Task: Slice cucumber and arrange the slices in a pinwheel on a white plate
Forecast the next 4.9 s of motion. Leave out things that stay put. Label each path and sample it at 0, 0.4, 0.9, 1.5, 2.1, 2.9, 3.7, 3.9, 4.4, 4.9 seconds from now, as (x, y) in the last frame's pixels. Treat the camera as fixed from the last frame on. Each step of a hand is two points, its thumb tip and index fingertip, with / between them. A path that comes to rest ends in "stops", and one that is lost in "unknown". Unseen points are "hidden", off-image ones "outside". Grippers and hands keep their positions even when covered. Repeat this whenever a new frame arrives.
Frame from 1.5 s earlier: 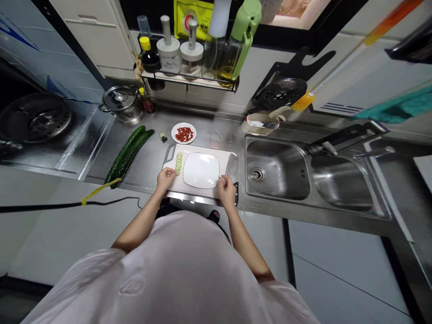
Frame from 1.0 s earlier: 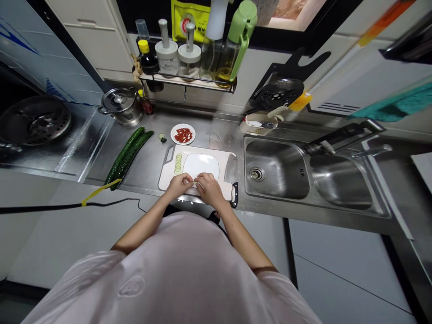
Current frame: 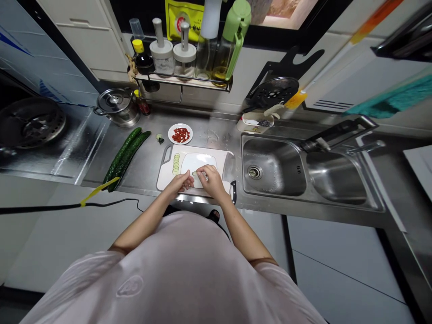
thin cucumber slice: (194, 174) (195, 175) (196, 172) (199, 161) stops
left hand: (190, 171)/(193, 181) (194, 171)/(195, 178) (196, 168)/(194, 168) (199, 160)/(198, 158) stops
right hand: (199, 172)/(197, 174) (199, 174)/(196, 175) (201, 173)/(199, 173) (203, 163)/(201, 164) (203, 160)/(202, 161) (201, 162)/(200, 161) stops

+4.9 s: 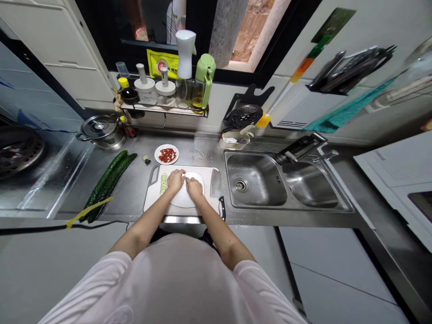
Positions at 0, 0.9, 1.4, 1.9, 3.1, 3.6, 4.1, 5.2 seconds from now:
thin cucumber slice: hidden (163, 192) (163, 192) (163, 192) (182, 177) stops
left hand: (184, 176)/(185, 174) (160, 195)/(160, 191) (162, 195)/(160, 193) (163, 193)/(160, 193) (174, 175)/(182, 184) (180, 174)/(184, 179) (181, 179)/(175, 175) (182, 177)/(177, 169)
right hand: (188, 182)/(187, 180) (195, 190)/(192, 188) (197, 195)/(194, 192) (198, 196)/(194, 193) (186, 173)/(184, 176) stops

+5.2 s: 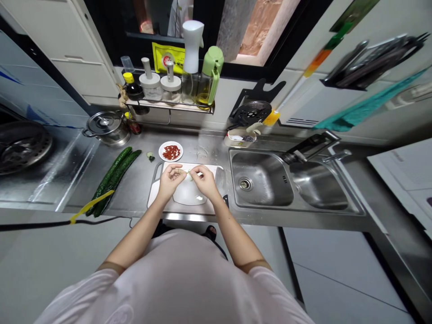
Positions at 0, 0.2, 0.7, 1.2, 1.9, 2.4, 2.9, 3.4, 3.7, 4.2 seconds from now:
left hand: (186, 175)/(181, 167) (186, 173)/(184, 168) (186, 176)/(186, 175) (186, 176)/(187, 175) (186, 176)/(187, 173) (187, 181)/(191, 177) (187, 181)/(191, 178) (185, 180)/(190, 176) (183, 180)/(188, 176) (181, 182)/(185, 179)

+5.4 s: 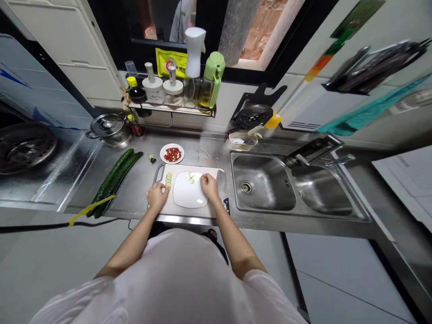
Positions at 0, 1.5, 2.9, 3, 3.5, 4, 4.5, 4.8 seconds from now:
thin cucumber slice: (167, 187) (187, 188) (193, 178) stops
left hand: (167, 188)/(165, 188) (186, 187)/(185, 185) (191, 174)/(193, 181) (191, 175)/(192, 179) (192, 178)/(190, 176) (192, 179)/(188, 175) (194, 180)/(189, 175) (195, 180)/(192, 175)
right hand: (203, 178)/(201, 178) (191, 189)/(189, 186) (197, 180)/(194, 180) (197, 180)/(194, 180) (196, 179)/(194, 181) (195, 180)/(195, 182) (195, 180)/(195, 183) (198, 182)/(198, 184)

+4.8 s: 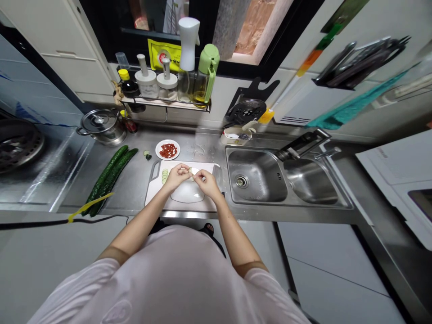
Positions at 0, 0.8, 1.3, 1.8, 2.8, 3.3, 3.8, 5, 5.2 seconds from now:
thin cucumber slice: (192, 174) (198, 183) stops
left hand: (192, 175)/(189, 170) (197, 183)/(195, 179) (194, 182)/(196, 179) (193, 187)/(198, 183) stops
right hand: (195, 177)/(195, 178) (202, 184)/(201, 186) (201, 185)/(201, 185) (200, 189)/(199, 186) (199, 188)/(199, 185) stops

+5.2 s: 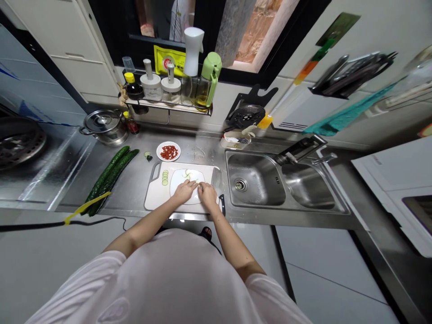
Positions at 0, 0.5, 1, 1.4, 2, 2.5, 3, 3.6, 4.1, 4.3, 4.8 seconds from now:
thin cucumber slice: (165, 184) (165, 184) (165, 184) (165, 184) (164, 182) (164, 182) (172, 176) (178, 174) stops
left hand: (193, 189)/(199, 184) (189, 191)/(195, 187) (167, 186)/(169, 184) (162, 184)/(160, 183) (164, 184)/(162, 183) (165, 182)/(163, 183) (171, 176)/(167, 177) (177, 175)/(172, 175) (180, 176)/(177, 175) (176, 172)/(183, 182) (179, 172)/(185, 181)
right hand: (200, 187)/(200, 185) (201, 186)/(200, 183) (204, 188)/(202, 186) (204, 188)/(202, 186) (207, 190)/(205, 188) (206, 190)/(204, 188) (202, 186)/(199, 183) (189, 174)/(187, 171) (184, 173)/(183, 174) stops

